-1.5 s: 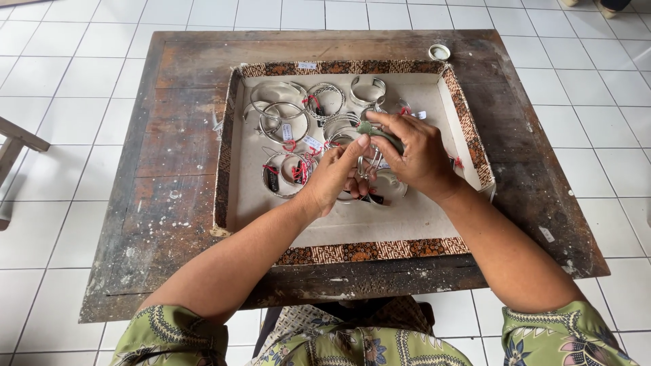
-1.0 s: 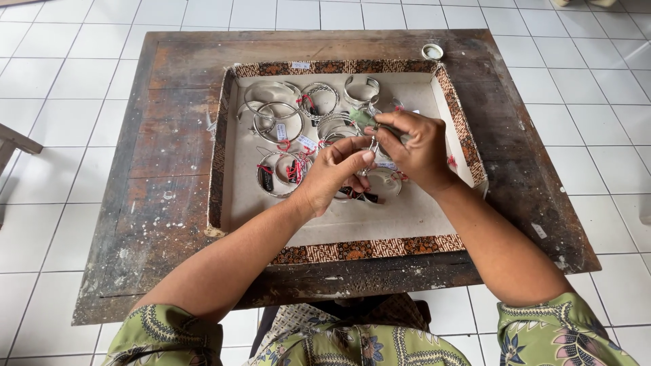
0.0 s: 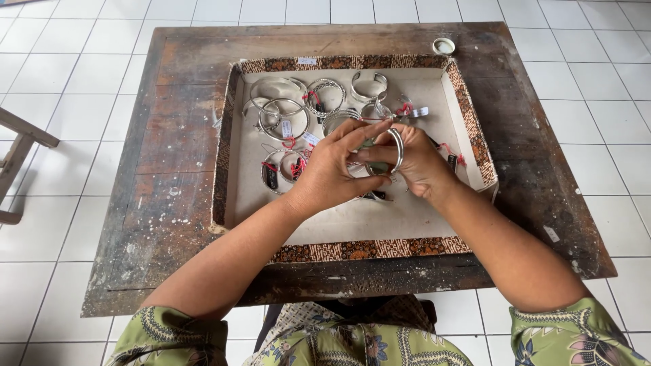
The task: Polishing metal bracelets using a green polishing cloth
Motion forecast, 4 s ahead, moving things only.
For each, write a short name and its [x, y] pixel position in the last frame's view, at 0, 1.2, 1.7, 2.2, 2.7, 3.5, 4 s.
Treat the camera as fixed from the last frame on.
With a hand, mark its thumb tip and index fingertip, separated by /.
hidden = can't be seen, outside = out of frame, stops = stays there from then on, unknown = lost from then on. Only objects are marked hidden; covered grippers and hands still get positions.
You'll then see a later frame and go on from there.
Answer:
green polishing cloth: [378, 166] [379, 116] [373, 162] [374, 133] [379, 121] [385, 102] [381, 114]
multi-band silver cuff bracelet: [387, 151] [387, 138] [394, 153] [384, 135] [369, 132] [366, 122] [373, 127]
left hand: [389, 178]/[390, 119] [387, 178]/[374, 127] [390, 179]/[393, 122] [393, 177]/[380, 124] [355, 113]/[361, 106] [357, 131]/[349, 104] [356, 125]/[359, 111]
right hand: [347, 149]/[369, 141] [377, 126]/[395, 129] [357, 150]/[374, 151] [368, 134]/[388, 114] [394, 128]/[393, 126] [401, 111]/[390, 133] [406, 116]/[399, 133]

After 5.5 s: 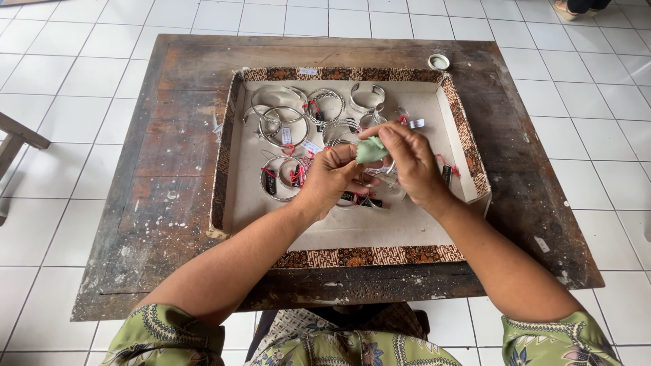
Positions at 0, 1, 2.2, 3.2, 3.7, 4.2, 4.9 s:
green polishing cloth: [371, 149] [386, 124] [381, 148] [390, 131] [394, 128] [383, 137] [378, 136]
multi-band silver cuff bracelet: [378, 165] [374, 153] [368, 166] [366, 144] [352, 134] [346, 131] [364, 147]
left hand: [373, 159]/[380, 154] [373, 162]/[384, 158] [363, 146]/[379, 154] [379, 173]/[366, 112] [365, 159]/[344, 103] [361, 155]/[341, 100] [360, 166]/[370, 121]
right hand: [383, 130]/[361, 133] [409, 116]/[391, 112] [375, 144]/[370, 138] [392, 125]/[397, 108] [402, 122]/[410, 117] [388, 133]/[395, 128] [381, 135]/[376, 131]

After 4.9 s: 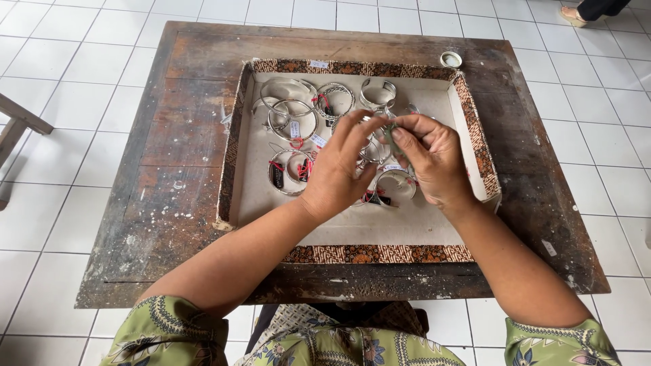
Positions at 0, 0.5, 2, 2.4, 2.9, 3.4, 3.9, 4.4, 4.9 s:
green polishing cloth: [390, 132] [389, 152] [385, 150] [374, 139] [388, 151] [398, 149] [401, 135] [405, 122] [414, 134]
multi-band silver cuff bracelet: [375, 142] [365, 137] [370, 146] [365, 134] [374, 138] [377, 137] [400, 148] [395, 148] [393, 148]
left hand: [370, 162]/[383, 116] [369, 155]/[370, 105] [394, 169]/[382, 109] [385, 155]/[367, 107] [386, 162]/[379, 106] [388, 159]/[385, 104] [401, 160]/[408, 157] [401, 174]/[405, 168] [395, 160]/[401, 166]
right hand: [393, 131]/[387, 127] [383, 134]/[374, 137] [382, 134]/[380, 139] [365, 143]/[354, 131] [384, 134]/[368, 136] [391, 136]/[378, 136] [411, 120]/[403, 104] [393, 120]/[384, 123] [396, 121]/[391, 118]

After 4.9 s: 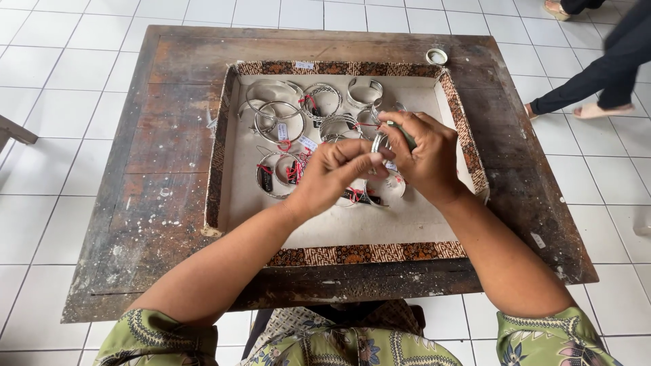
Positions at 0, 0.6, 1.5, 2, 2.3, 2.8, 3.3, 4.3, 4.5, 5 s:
green polishing cloth: [403, 133] [406, 153] [393, 146] [411, 150] [411, 117] [381, 126] [375, 139] [414, 114] [357, 115] [374, 139]
multi-band silver cuff bracelet: [381, 148] [376, 143] [371, 165] [371, 165] [371, 165] [371, 165] [371, 165] [371, 165] [371, 165] hidden
thin round silver bangle: [279, 122] [279, 122] [278, 118] [349, 103] [371, 122] [371, 131] [366, 128] [367, 133] [363, 141] [374, 150]
left hand: [384, 160]/[391, 166] [365, 144]/[369, 128] [289, 135]/[287, 129] [320, 100]/[329, 100] [350, 135]/[354, 130] [367, 145]/[376, 146] [356, 135]/[366, 145] [360, 141]/[369, 141] [364, 146]/[372, 152] [375, 154]/[377, 162]
right hand: [384, 122]/[379, 118] [398, 115]/[391, 140] [377, 142]/[378, 143] [395, 116]/[388, 121] [410, 115]/[405, 88] [378, 128]/[385, 119] [384, 124]/[373, 120] [445, 96]/[436, 82] [372, 139]/[362, 123] [384, 133]/[373, 126]

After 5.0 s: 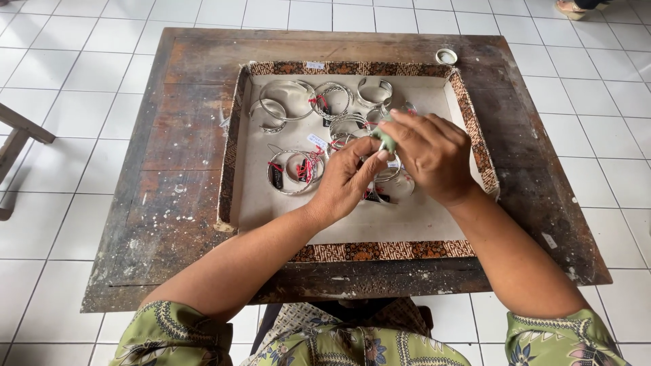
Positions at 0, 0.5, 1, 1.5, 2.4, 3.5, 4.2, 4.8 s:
green polishing cloth: [384, 137] [386, 120] [389, 114] [387, 119] [380, 124] [395, 116] [394, 119] [383, 123]
thin round silver bangle: [384, 147] [388, 146] [396, 139] [396, 135] [395, 145] [395, 147] [385, 139] [394, 140]
left hand: [384, 152]/[387, 161] [383, 157]/[394, 170] [387, 165]/[388, 170] [383, 159]/[393, 168] [392, 176]/[392, 181] [390, 175]/[393, 180] [371, 149]/[385, 163] [388, 171]/[392, 176]
right hand: [394, 132]/[382, 125] [398, 125]/[388, 113] [406, 120]/[397, 111] [398, 110]/[392, 110] [390, 124]/[384, 118] [408, 121]/[399, 108] [405, 119]/[395, 92] [394, 121]/[388, 115]

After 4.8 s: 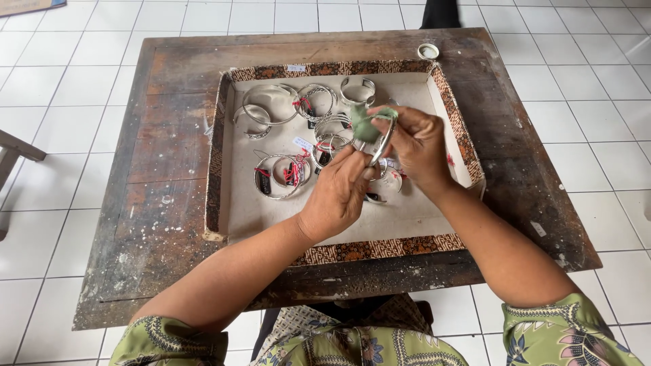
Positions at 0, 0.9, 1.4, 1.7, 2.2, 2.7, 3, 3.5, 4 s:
green polishing cloth: [366, 123] [365, 115] [370, 112] [347, 131] [372, 111] [369, 120] [354, 137] [385, 145] [365, 117]
thin round silver bangle: [376, 140] [366, 140] [375, 134] [377, 134] [369, 141] [373, 137] [383, 148] [371, 140] [363, 138]
left hand: [371, 172]/[376, 176] [358, 146]/[371, 165] [362, 158]/[368, 171] [366, 165]/[369, 173] [356, 151]/[367, 170] [355, 160]/[364, 173] [372, 181]/[372, 181] [340, 131]/[352, 157] [364, 150]/[365, 164]
right hand: [376, 120]/[371, 115] [378, 131]/[362, 118] [380, 115]/[379, 105] [362, 128]/[359, 130] [391, 124]/[375, 111] [386, 124]/[380, 117] [364, 128]/[363, 136] [397, 140]/[395, 136] [376, 135]/[362, 125]

